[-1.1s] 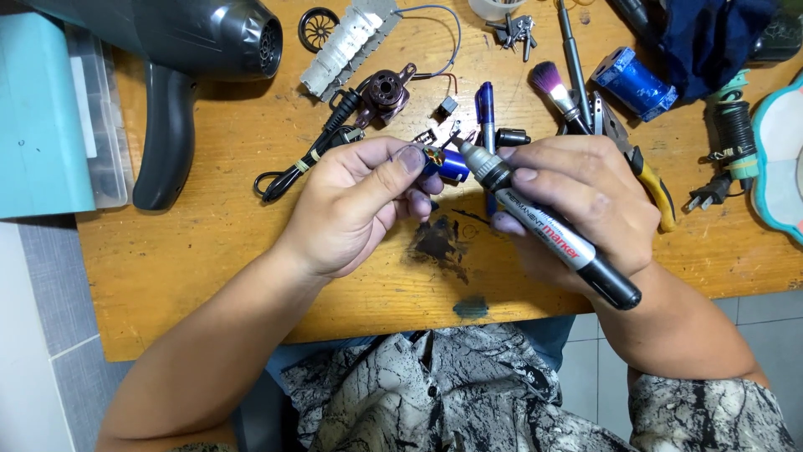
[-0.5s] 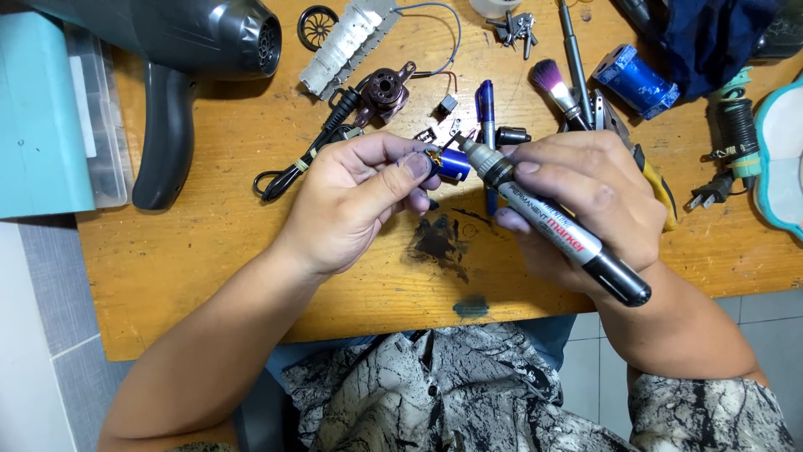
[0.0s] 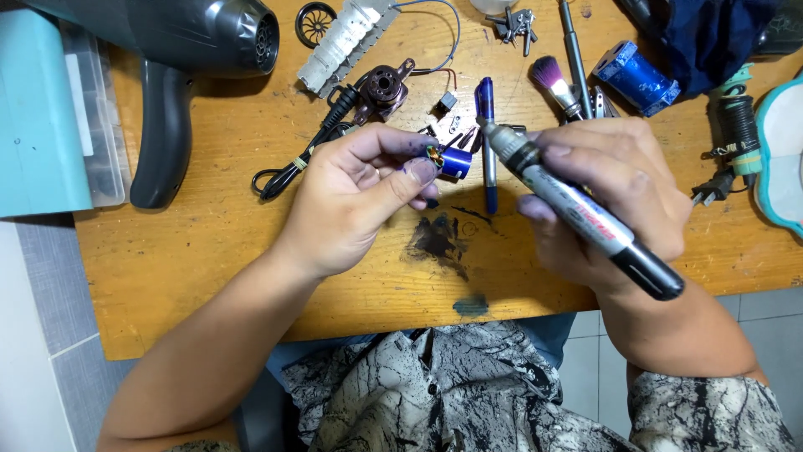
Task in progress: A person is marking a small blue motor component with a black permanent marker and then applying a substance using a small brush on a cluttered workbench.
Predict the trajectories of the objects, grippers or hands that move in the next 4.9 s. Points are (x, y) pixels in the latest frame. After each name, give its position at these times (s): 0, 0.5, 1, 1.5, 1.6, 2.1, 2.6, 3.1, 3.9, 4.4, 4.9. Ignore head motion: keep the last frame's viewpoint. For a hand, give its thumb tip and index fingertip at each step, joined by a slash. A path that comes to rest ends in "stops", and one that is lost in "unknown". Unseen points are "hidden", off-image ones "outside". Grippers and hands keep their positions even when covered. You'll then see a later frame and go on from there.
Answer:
black and silver permanent marker: (582, 210) (591, 218) (597, 218) (594, 221) (600, 226) (570, 156) (536, 170) (553, 172) (627, 198) (574, 235) (559, 233)
small blue motor rotor with copper windings: (434, 157) (426, 155) (427, 155) (427, 156) (428, 154) (430, 155) (464, 205) (473, 188) (442, 168) stops
left hand: (428, 174)/(430, 150) (432, 178)/(416, 143) (431, 176)/(421, 147) (433, 177)/(422, 146) (433, 177)/(419, 144) (423, 174)/(431, 138) (456, 224)/(466, 190) (441, 214)/(435, 136) (425, 179)/(440, 153) (423, 181)/(434, 153) (426, 179)/(434, 157)
right hand: (526, 200)/(551, 160) (525, 212)/(545, 175) (543, 218)/(551, 172) (530, 209)/(550, 170) (535, 217)/(555, 177) (519, 169)/(537, 147) (484, 222)/(505, 153) (475, 206)/(522, 189) (594, 219)/(602, 142) (525, 226)/(536, 185) (505, 222)/(514, 182)

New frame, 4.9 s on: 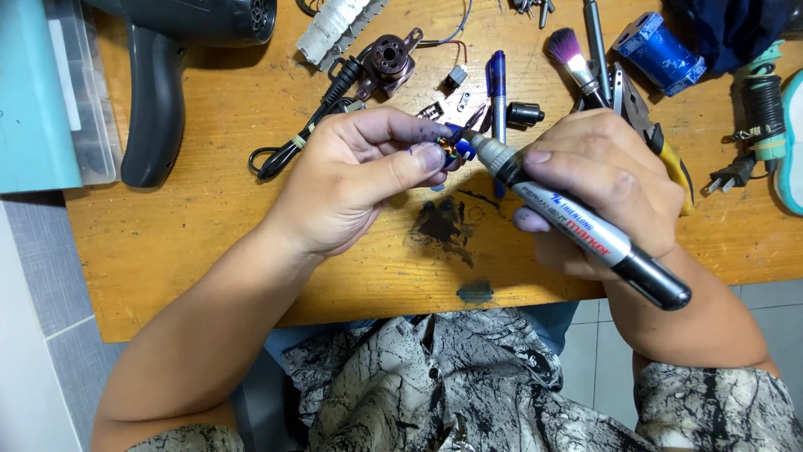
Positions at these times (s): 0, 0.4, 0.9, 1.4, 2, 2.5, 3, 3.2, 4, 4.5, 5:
black and silver permanent marker: (577, 220) (604, 210) (608, 215) (595, 214) (573, 224) (578, 228) (576, 231) (586, 231) (633, 224) (584, 231) (583, 238)
small blue motor rotor with copper windings: (449, 151) (447, 148) (442, 144) (439, 144) (443, 149) (448, 150) (446, 149) (448, 151) (451, 150) (444, 158) (445, 168)
left hand: (434, 161)/(442, 136) (433, 159)/(442, 137) (440, 164)/(438, 133) (447, 163)/(434, 133) (451, 164)/(431, 142) (439, 156)/(435, 156) (436, 153)/(442, 161) (429, 154)/(442, 165) (440, 158)/(434, 151) (426, 155)/(442, 135) (427, 166)/(451, 145)
right hand: (519, 208)/(530, 164) (544, 191)/(562, 145) (539, 195)/(559, 153) (534, 193)/(552, 148) (509, 211)/(532, 170) (513, 217)/(535, 167) (509, 225)/(532, 176) (517, 219)/(542, 172) (567, 207)/(583, 156) (529, 223)/(551, 178) (522, 229)/(545, 188)

